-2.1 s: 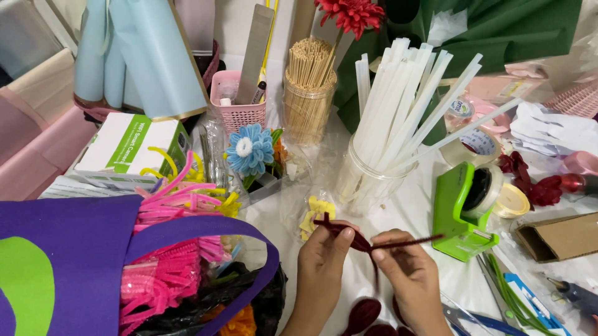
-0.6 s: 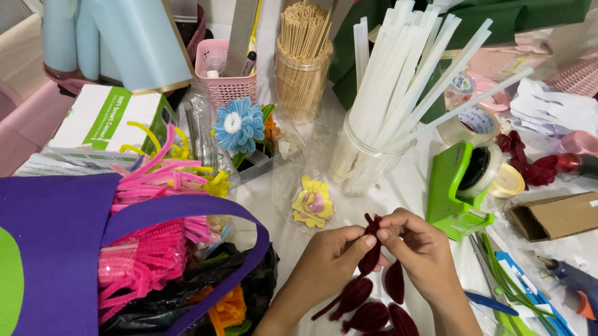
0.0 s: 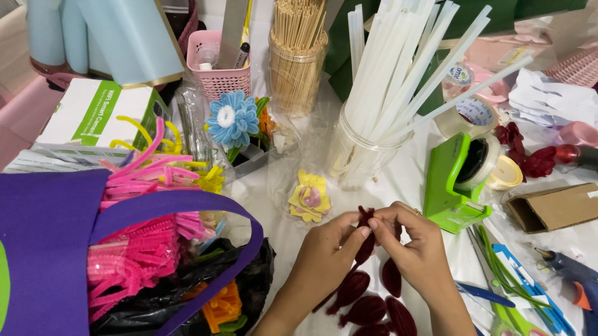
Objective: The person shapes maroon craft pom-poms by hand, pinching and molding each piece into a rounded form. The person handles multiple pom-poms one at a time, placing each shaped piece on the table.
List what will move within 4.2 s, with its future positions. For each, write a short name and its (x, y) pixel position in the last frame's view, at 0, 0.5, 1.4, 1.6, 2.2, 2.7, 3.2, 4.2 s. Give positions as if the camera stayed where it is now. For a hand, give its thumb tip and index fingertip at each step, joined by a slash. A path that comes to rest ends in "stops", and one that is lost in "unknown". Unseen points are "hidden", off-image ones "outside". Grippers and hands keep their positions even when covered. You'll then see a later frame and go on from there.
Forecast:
maroon pipe-cleaner petal (pom-pom): (365, 243) (364, 243) (363, 246) (362, 250) (361, 252) (360, 257) (358, 257) (356, 239)
left hand: (365, 229)/(376, 224) (364, 222)/(362, 239) (365, 225)/(368, 235) (367, 227)/(370, 239) (370, 227)/(373, 237) (371, 234)/(368, 248) (368, 236)/(370, 250) (370, 236)/(370, 239)
right hand: (372, 222)/(372, 228) (374, 221)/(374, 227) (375, 225)/(370, 212) (379, 226)/(367, 219) (375, 233)/(371, 220) (378, 233)/(366, 227) (387, 230)/(367, 231) (383, 235)/(372, 228)

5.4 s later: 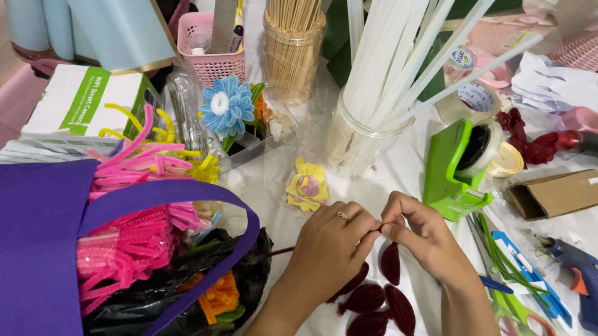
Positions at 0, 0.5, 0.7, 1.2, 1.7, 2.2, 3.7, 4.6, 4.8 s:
maroon pipe-cleaner petal (pom-pom): (363, 235) (391, 193) (355, 186) (365, 182) (373, 193) (357, 177) (349, 193) (337, 193) (338, 191)
left hand: (375, 232)/(367, 234) (380, 226)/(381, 217) (366, 211)/(365, 213) (358, 209)/(354, 212) (357, 214)/(353, 215) (348, 199)/(344, 205) (360, 204)/(360, 201) (357, 202)/(357, 203) (359, 201)/(363, 206)
right hand: (383, 226)/(391, 233) (418, 202)/(420, 206) (376, 212)/(379, 213) (400, 206)/(405, 202) (432, 181)/(434, 166) (381, 199)/(385, 194) (368, 205)/(370, 214) (367, 211)/(367, 210) (364, 212)/(366, 209)

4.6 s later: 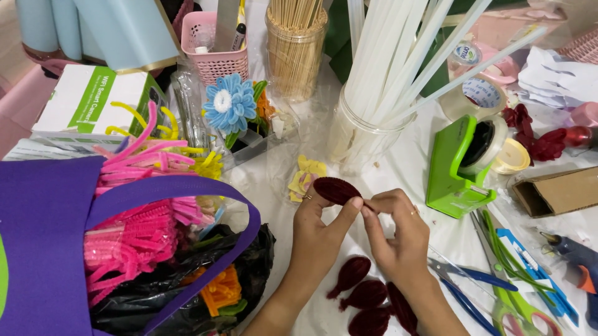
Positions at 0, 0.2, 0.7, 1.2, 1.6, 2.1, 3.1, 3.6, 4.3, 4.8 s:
maroon pipe-cleaner petal (pom-pom): (336, 190) (337, 189) (351, 196) (343, 194) (345, 197) (346, 197) (404, 209) (407, 213) (406, 207) (401, 211)
left hand: (356, 200)/(357, 200) (358, 199)/(363, 203) (368, 207)/(369, 204) (363, 203)/(365, 207) (364, 205)/(363, 207) (367, 205)/(366, 216) (380, 219)/(383, 218) (367, 216)/(366, 225) (379, 222)/(368, 231) (375, 224)/(367, 227)
right hand: (367, 208)/(367, 207) (364, 210)/(367, 207) (373, 216)/(383, 227) (381, 205)/(371, 247) (370, 214)/(375, 227) (381, 211)/(370, 234) (378, 209)/(364, 193) (374, 213)/(354, 197) (389, 207)/(380, 222) (397, 208)/(385, 198)

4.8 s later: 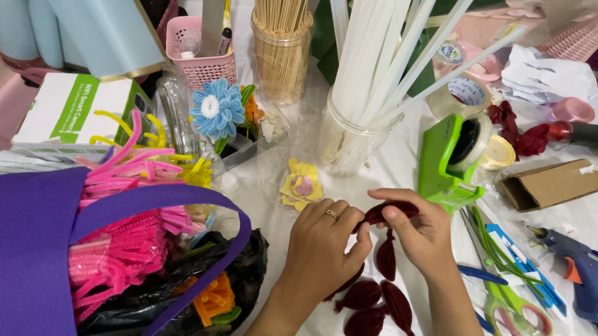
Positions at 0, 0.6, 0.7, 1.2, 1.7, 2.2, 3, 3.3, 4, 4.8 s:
maroon pipe-cleaner petal (pom-pom): (390, 210) (379, 211) (379, 211) (376, 206) (373, 202) (356, 222) (360, 224) (364, 232) (372, 224) (369, 217)
left hand: (364, 225)/(357, 228) (365, 219)/(350, 232) (366, 221)/(350, 234) (363, 220)/(347, 235) (370, 220)/(356, 223) (349, 207)/(353, 194) (352, 211)/(349, 186) (356, 215)/(360, 199) (365, 216)/(360, 185) (369, 220)/(370, 220)
right hand: (386, 207)/(373, 198) (392, 202)/(373, 195) (395, 199)/(375, 193) (388, 199)/(385, 212) (387, 198)/(379, 186) (367, 213)/(367, 202) (368, 210)/(368, 198) (368, 212)/(369, 201) (380, 208)/(379, 196) (378, 207)/(377, 213)

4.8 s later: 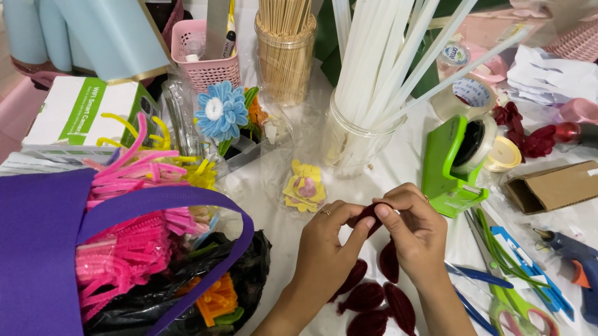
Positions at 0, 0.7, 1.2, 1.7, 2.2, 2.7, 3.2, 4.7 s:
maroon pipe-cleaner petal (pom-pom): (370, 217) (367, 216) (363, 223) (372, 235) (372, 210) (376, 196) (349, 199) (339, 191)
left hand: (370, 220)/(371, 220) (367, 219)/(369, 223) (355, 211)/(361, 195) (364, 217)/(368, 217) (366, 218)/(369, 209) (367, 216)/(361, 227) (342, 199)/(352, 180) (305, 197)/(325, 168)
right hand: (379, 207)/(379, 213) (378, 204)/(377, 204) (371, 209)/(376, 193) (377, 213)/(379, 206) (390, 199)/(393, 182) (394, 194)/(396, 185) (363, 212)/(367, 185) unknown

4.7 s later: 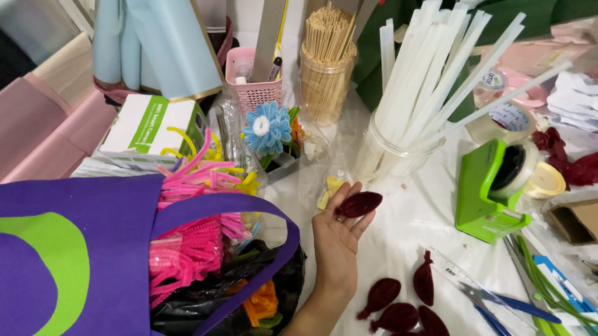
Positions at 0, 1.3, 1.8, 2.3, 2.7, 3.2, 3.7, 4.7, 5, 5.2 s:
maroon pipe-cleaner petal (pom-pom): (359, 204) (383, 207) (409, 214) (408, 216) (421, 227) (405, 218) (398, 209) (388, 243) (392, 246) (391, 230)
left hand: (325, 208)/(346, 182) (357, 204)/(357, 215) (389, 231)/(387, 239) (385, 238)/(383, 241) (385, 234)/(392, 241) (387, 244)/(381, 249) (387, 239)/(379, 236) (378, 228)/(387, 215) (383, 230)/(392, 219) (400, 247)/(390, 209)

